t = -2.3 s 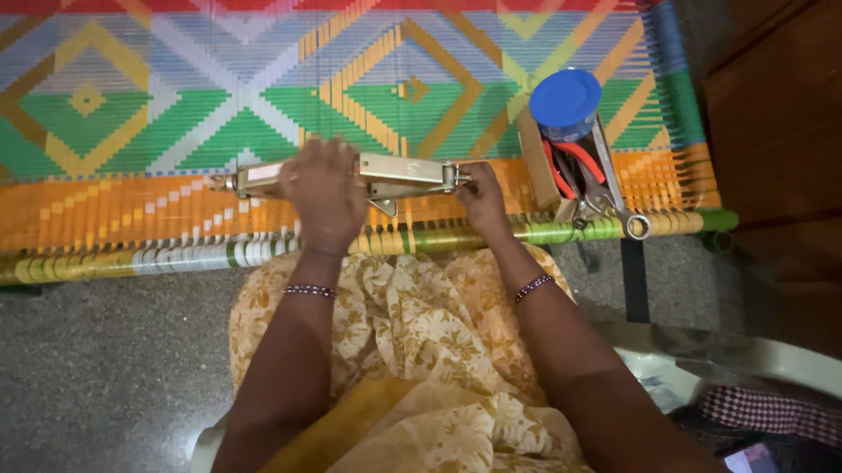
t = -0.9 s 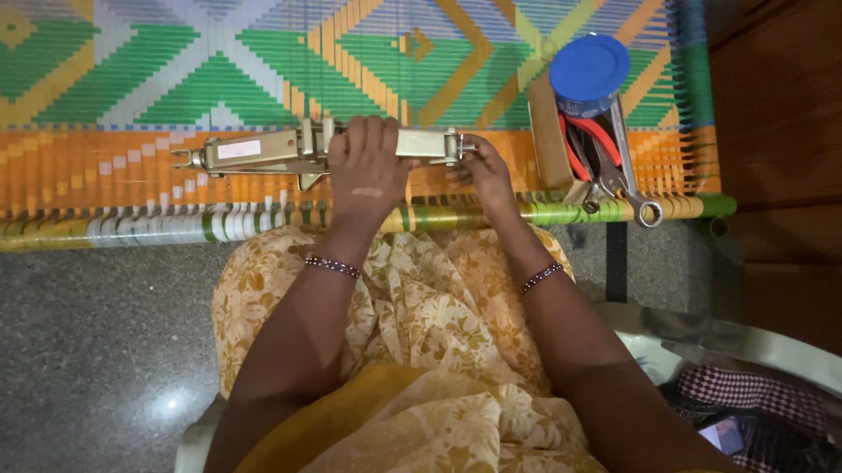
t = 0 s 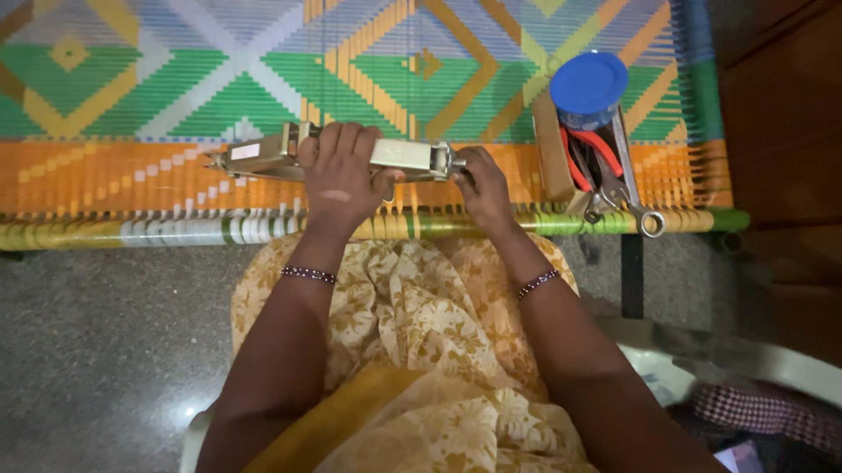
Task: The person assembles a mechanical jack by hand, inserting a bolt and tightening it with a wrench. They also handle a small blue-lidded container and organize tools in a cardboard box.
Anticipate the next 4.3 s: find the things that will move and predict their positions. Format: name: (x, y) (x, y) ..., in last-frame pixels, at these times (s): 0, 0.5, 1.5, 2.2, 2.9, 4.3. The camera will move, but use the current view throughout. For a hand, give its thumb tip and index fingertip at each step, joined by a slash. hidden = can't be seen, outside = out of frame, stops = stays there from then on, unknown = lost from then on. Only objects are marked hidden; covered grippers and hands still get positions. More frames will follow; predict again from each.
metal scissor jack: (334, 155) (325, 157) (307, 149) stops
small steel wrench: (458, 169) (451, 170) (456, 173) (458, 166) (451, 188) (454, 168)
right hand: (453, 173)/(456, 158) (442, 184)/(448, 177) (444, 184)/(453, 185) (453, 178)/(458, 163) (459, 162)/(441, 195) (451, 182)/(451, 159)

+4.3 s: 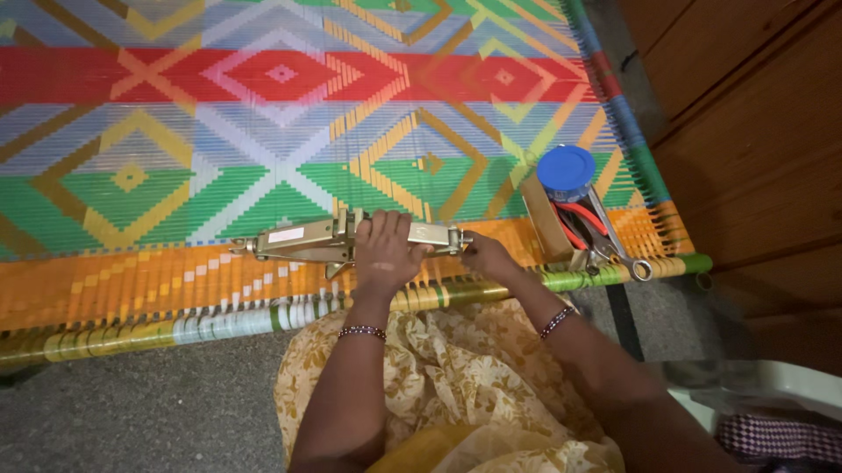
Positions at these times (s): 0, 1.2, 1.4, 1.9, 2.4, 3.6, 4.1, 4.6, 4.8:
right hand: (463, 258)/(459, 239) (461, 247)/(455, 264) (463, 246)/(457, 268) (458, 269)/(458, 260) (462, 245)/(457, 231) (454, 271)/(454, 269) (460, 247)/(458, 227) (457, 200)/(455, 186) (465, 201)/(459, 207)

